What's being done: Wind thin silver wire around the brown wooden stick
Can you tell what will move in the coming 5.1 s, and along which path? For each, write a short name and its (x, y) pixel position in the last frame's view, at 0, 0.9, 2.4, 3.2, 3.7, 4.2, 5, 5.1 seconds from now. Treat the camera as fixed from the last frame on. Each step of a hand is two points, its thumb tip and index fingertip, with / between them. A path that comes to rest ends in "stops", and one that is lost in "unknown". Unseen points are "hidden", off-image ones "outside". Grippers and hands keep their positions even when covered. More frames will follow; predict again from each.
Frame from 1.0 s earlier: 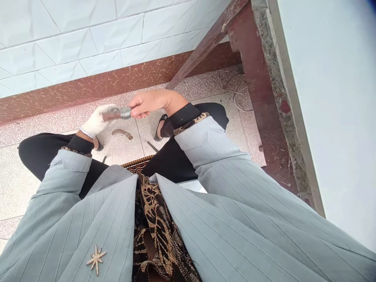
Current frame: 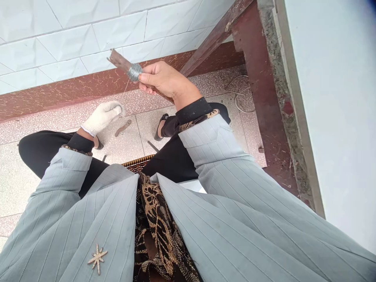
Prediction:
brown wooden stick wrapped with silver wire: (140, 76) (136, 91) (139, 89) (137, 85) (138, 123) (131, 90) (143, 75) (141, 78)
small coil of thin silver wire: (120, 110) (119, 110) (118, 112) (125, 121) (115, 112) (121, 115) stops
short curved brown stick: (123, 128) (122, 134) (119, 133) (120, 134) (109, 132) (120, 134) (121, 137) (122, 138)
left hand: (122, 109)/(121, 116) (122, 109)/(122, 116) (121, 113)/(120, 119) (126, 120)/(124, 124) (117, 113)/(116, 118) (125, 115)/(123, 120) (124, 111)/(122, 119) (127, 115)/(124, 121)
right hand: (134, 80)/(138, 88) (129, 98)/(134, 103) (136, 95)/(143, 98) (133, 90)/(139, 95) (136, 128)/(143, 128) (128, 96)/(133, 100) (135, 77)/(137, 87) (135, 81)/(137, 90)

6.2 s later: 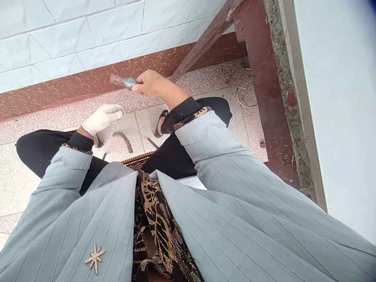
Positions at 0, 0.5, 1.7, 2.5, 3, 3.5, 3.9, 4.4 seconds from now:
brown wooden stick wrapped with silver wire: (136, 85) (136, 121) (130, 94) (134, 85) (133, 86) (134, 93) (137, 85) (137, 119)
small coil of thin silver wire: (120, 112) (117, 113) (112, 107) (113, 104) (120, 113) (116, 107) (123, 114) (116, 110)
short curved brown stick: (125, 139) (127, 141) (117, 131) (114, 128) (117, 133) (120, 129) (125, 137) (123, 142)
left hand: (123, 115)/(121, 120) (120, 115)/(120, 118) (117, 105)/(116, 113) (116, 105)/(115, 113) (123, 115)/(122, 121) (121, 109)/(120, 115) (126, 117)/(124, 122) (118, 112)/(117, 116)
right hand: (133, 90)/(137, 95) (135, 125)/(142, 124) (126, 98)/(134, 103) (127, 92)/(134, 97) (130, 91)/(137, 95) (128, 99)/(134, 102) (132, 90)/(140, 94) (135, 126)/(142, 124)

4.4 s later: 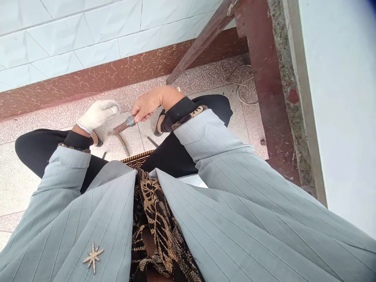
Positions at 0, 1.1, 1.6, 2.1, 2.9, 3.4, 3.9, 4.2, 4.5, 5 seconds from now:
brown wooden stick wrapped with silver wire: (137, 118) (131, 107) (137, 83) (132, 94) (135, 105) (127, 90) (137, 98) (134, 117) (138, 66) (138, 111)
short curved brown stick: (122, 141) (120, 139) (120, 139) (120, 139) (122, 138) (123, 138) (124, 136) (119, 135) (120, 127) (115, 130)
left hand: (117, 111)/(117, 114) (119, 108)/(117, 114) (123, 112)/(121, 117) (119, 105)/(120, 113) (116, 109)/(114, 115) (122, 105)/(120, 113) (119, 107)/(117, 115) (117, 105)/(116, 112) (119, 106)/(119, 113) (118, 113)/(117, 117)
right hand: (135, 124)/(141, 122) (130, 111)/(137, 112) (133, 88)/(137, 93) (129, 104)/(136, 105) (133, 111)/(140, 112) (125, 97)/(133, 101) (134, 103)/(141, 105) (131, 122)/(138, 121) (127, 71)/(132, 81) (135, 117)/(142, 117)

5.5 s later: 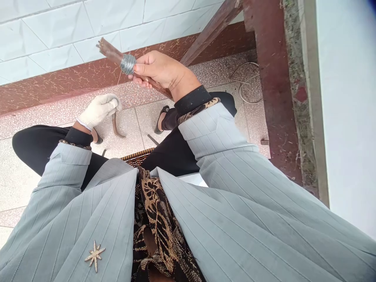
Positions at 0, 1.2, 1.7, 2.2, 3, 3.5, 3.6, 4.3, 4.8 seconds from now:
brown wooden stick wrapped with silver wire: (134, 69) (132, 73) (136, 116) (136, 76) (129, 93) (138, 99) (136, 115) (135, 78) (134, 116)
left hand: (118, 102)/(118, 110) (124, 108)/(123, 114) (117, 109)/(116, 113) (120, 106)/(120, 112) (116, 102)/(115, 109) (120, 107)/(118, 114) (115, 99)/(113, 106) (122, 111)/(122, 115) (115, 106)/(115, 111)
right hand: (126, 70)/(132, 79) (125, 74)/(127, 85) (135, 123)/(142, 120) (120, 109)/(133, 113) (128, 99)/(134, 102) (135, 103)/(141, 104) (136, 119)/(144, 118) (134, 82)/(139, 86) (133, 121)/(140, 119)

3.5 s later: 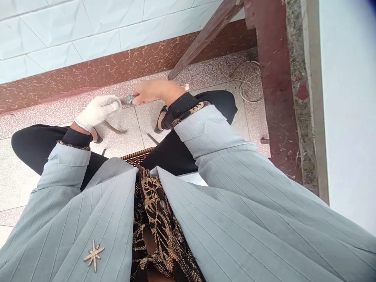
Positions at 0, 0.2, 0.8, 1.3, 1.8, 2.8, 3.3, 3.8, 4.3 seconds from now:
brown wooden stick wrapped with silver wire: (137, 98) (136, 114) (135, 77) (133, 115) (135, 69) (137, 69) (133, 117) (135, 71) (139, 106)
small coil of thin silver wire: (116, 104) (110, 100) (119, 108) (112, 103) (116, 107) (123, 113) (108, 100) (118, 107) (115, 106)
short curved brown stick: (113, 129) (113, 127) (113, 133) (114, 128) (114, 127) (116, 127) (124, 132) (122, 126) (121, 124)
left hand: (119, 106)/(118, 113) (114, 98)/(113, 105) (122, 110)/(121, 114) (114, 105)/(114, 110) unknown
right hand: (135, 103)/(141, 103) (136, 118)/(143, 117) (133, 81)/(138, 85) (132, 120)/(139, 119) (125, 72)/(132, 82) (128, 74)/(136, 81) (132, 120)/(138, 119) (132, 74)/(139, 80) (136, 111)/(144, 110)

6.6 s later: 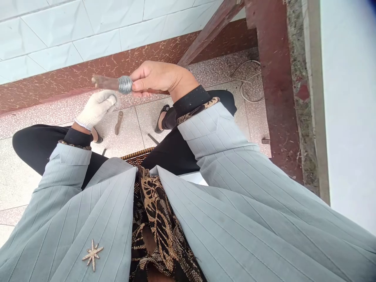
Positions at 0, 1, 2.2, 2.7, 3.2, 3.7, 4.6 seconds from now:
brown wooden stick wrapped with silver wire: (132, 85) (130, 115) (132, 126) (138, 92) (133, 121) (137, 82) (136, 86)
small coil of thin silver wire: (113, 99) (108, 108) (120, 118) (120, 119) (111, 112) (121, 116) (121, 118)
short curved brown stick: (119, 122) (105, 127) hidden (114, 137) (108, 134) (111, 134) (112, 136)
left hand: (115, 100)/(116, 107) (106, 109)/(108, 112) (119, 118)/(120, 120) (122, 121)/(122, 125) (113, 114)/(115, 118) (121, 119)/(122, 123) (123, 120)/(124, 123)
right hand: (126, 96)/(137, 99) (130, 120)/(138, 120) (129, 132)/(138, 129) (127, 92)/(139, 97) (129, 128)/(139, 125) (124, 81)/(133, 91) (124, 82)/(134, 92)

